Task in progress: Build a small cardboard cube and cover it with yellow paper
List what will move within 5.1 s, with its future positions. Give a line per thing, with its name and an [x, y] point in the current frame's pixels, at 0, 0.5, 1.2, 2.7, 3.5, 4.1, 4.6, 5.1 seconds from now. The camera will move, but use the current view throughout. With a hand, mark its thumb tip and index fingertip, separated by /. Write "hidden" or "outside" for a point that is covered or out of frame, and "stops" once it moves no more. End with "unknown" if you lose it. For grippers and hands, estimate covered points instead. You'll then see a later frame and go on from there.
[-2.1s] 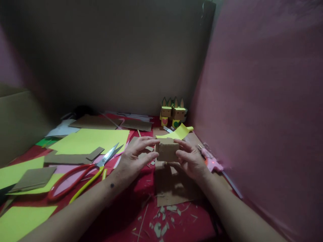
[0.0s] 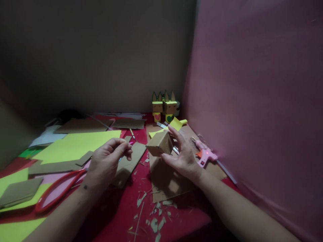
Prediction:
small brown cardboard cube: [159, 143] [170, 136] [168, 133] [174, 141] [171, 143] [175, 141] [170, 142] [167, 145]
left hand: [132, 143]/[129, 147] [131, 141]/[123, 144] [142, 150]/[137, 152] [162, 193]/[153, 193] [162, 184]/[156, 188] [158, 180]/[149, 181] [160, 172]/[140, 188] [152, 163]/[148, 174]
right hand: [160, 155]/[166, 126] [183, 132]/[174, 130] [178, 130]/[172, 130] [180, 134]/[173, 134] [180, 135]/[170, 133] [183, 132]/[168, 132] [179, 135]/[167, 133] [178, 139]/[164, 129]

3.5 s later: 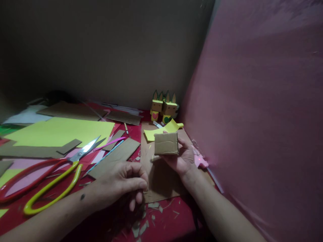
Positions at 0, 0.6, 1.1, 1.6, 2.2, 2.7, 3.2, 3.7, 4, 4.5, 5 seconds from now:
small brown cardboard cube: [166, 144] [170, 143] [166, 143] [162, 146] [164, 144] [168, 141] [168, 140] [166, 142] [163, 146] [151, 152] [151, 155]
left hand: [151, 186]/[143, 188] [147, 180]/[138, 180] [151, 172]/[127, 187] [144, 162]/[137, 173] [146, 159]/[135, 169] [145, 162]/[138, 165] [142, 152]/[130, 167] [146, 164]/[143, 166] [145, 157]/[129, 172] [143, 160]/[140, 157] [147, 176]/[150, 150]
right hand: [176, 138]/[166, 134] [181, 135]/[164, 132] [176, 137]/[163, 133] [176, 140]/[161, 128] [180, 136]/[159, 134] [182, 130]/[161, 133] [179, 129]/[164, 133] [179, 135]/[161, 132] [176, 141]/[160, 135] [157, 165]/[152, 136] [140, 176]/[158, 131]

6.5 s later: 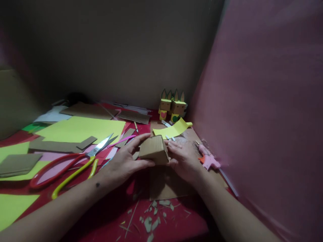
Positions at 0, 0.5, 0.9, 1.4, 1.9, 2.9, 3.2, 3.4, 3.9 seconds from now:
small brown cardboard cube: [153, 150] [152, 153] [160, 148] [164, 146] [169, 142] [168, 142] [164, 143] [159, 147] [161, 154]
left hand: [155, 161]/[153, 136] [153, 165]/[149, 138] [152, 156]/[148, 137] [154, 155]/[150, 143] [152, 152]/[143, 157] [152, 153]/[145, 157] [154, 150]/[151, 143] [151, 150]/[152, 142] [150, 145]/[150, 141]
right hand: [165, 144]/[159, 144] [156, 164]/[156, 145] [169, 142]/[166, 143] [172, 136]/[166, 140] [172, 135]/[164, 140] [175, 135]/[165, 139] [172, 135]/[166, 139] [169, 146]/[159, 143] [167, 157]/[158, 146]

